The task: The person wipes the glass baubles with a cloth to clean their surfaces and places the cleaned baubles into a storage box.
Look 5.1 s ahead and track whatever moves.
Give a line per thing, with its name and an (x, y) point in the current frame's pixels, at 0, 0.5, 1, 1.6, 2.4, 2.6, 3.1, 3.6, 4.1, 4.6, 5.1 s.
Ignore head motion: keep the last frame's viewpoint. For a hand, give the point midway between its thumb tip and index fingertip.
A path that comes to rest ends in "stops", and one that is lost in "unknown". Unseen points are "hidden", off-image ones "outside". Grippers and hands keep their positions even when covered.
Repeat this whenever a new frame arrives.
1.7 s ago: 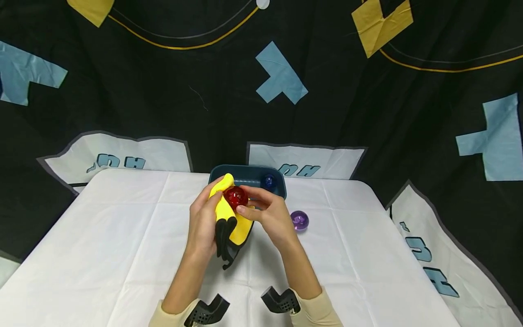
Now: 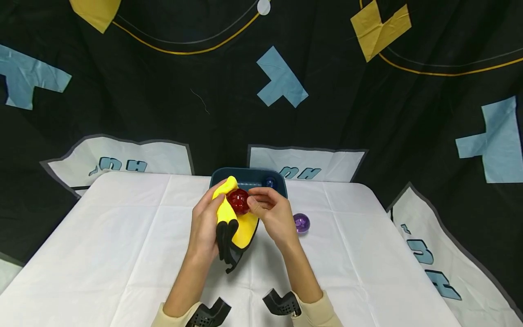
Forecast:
yellow and dark gray cloth: (231, 224) (231, 222) (234, 225) (232, 223) (232, 223) (231, 224) (232, 224) (221, 215) (215, 214) stops
red glass bauble: (239, 202) (237, 200) (240, 203) (238, 200) (239, 200) (239, 201) (242, 202) (243, 192) (258, 166) (253, 178) (253, 188)
left hand: (226, 187) (224, 186) (228, 188) (225, 187) (226, 186) (227, 186) (229, 187) (209, 183) (202, 180) stops
right hand: (249, 196) (243, 199) (248, 198) (243, 197) (244, 199) (242, 201) (244, 201) (246, 189) (260, 164) (254, 174) (253, 184)

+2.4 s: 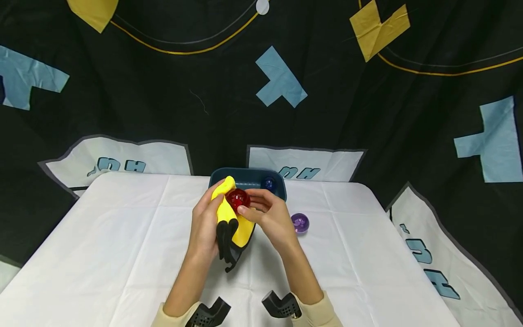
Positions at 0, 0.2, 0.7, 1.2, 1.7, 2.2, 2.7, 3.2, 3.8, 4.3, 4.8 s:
yellow and dark gray cloth: (231, 223) (231, 224) (231, 225) (220, 215) (214, 214) (212, 213) (214, 213) stops
red glass bauble: (238, 201) (239, 201) (241, 203) (242, 192) (257, 167) (253, 178) (252, 188) stops
left hand: (225, 186) (226, 186) (228, 187) (208, 183) (201, 180) stops
right hand: (244, 200) (241, 201) (244, 201) (245, 189) (259, 164) (253, 174) (252, 184) stops

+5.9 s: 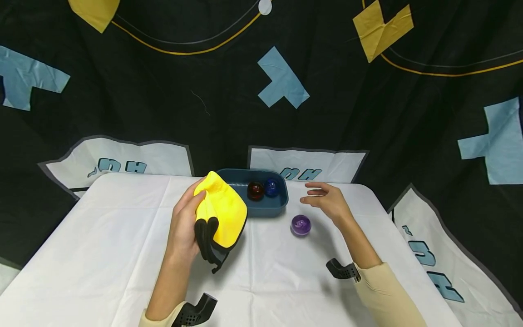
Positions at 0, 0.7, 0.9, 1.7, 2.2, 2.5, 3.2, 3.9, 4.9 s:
yellow and dark gray cloth: (219, 218) (218, 219) (217, 219) (216, 216) (217, 214) (221, 214) (228, 219) (231, 221) (232, 221)
purple glass bauble: (301, 225) (300, 225) (301, 225) (296, 222) (277, 206) (261, 201) (241, 203) stops
left hand: (207, 184) (205, 184) (204, 185) (204, 182) (207, 182) (212, 183) (224, 186) stops
right hand: (305, 192) (301, 219) (300, 222) (298, 218) (279, 204) (264, 197) (242, 198) stops

